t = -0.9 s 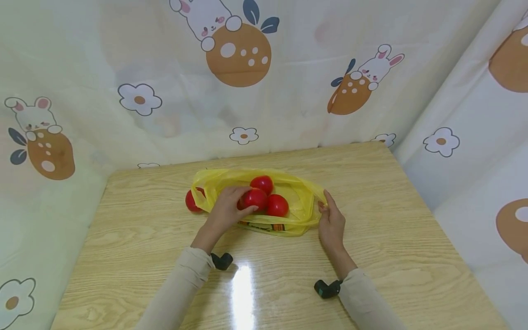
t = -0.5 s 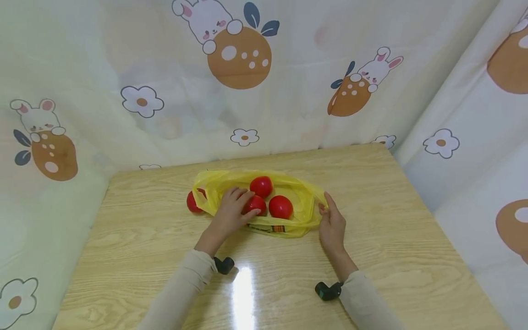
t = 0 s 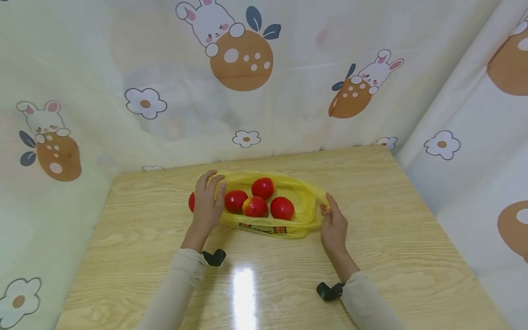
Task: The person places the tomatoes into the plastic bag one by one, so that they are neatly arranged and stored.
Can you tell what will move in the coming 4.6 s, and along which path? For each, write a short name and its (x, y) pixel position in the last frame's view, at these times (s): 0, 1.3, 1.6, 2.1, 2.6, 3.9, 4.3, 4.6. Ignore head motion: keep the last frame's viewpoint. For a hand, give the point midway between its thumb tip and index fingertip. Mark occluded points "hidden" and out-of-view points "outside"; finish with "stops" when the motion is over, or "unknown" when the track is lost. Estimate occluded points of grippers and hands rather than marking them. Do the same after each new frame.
red tomato: (199, 202) (200, 199) (198, 199) (188, 196) (178, 188) (210, 174) (215, 177) (217, 176)
left hand: (235, 180) (214, 192) (212, 194) (201, 188) (187, 180) (223, 168) (228, 170) (231, 169)

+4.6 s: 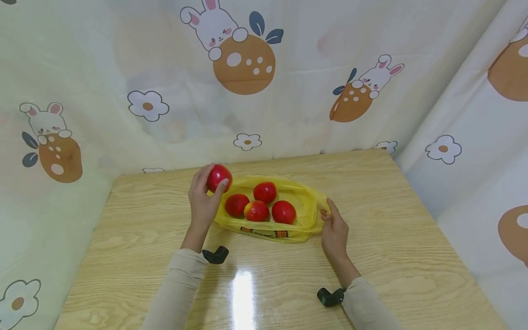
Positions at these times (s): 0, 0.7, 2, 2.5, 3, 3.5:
red tomato: (219, 179) (226, 181) (232, 186) (234, 189) (236, 192) (235, 196)
left hand: (232, 172) (238, 175) (246, 179) (249, 182) (250, 185) (249, 188)

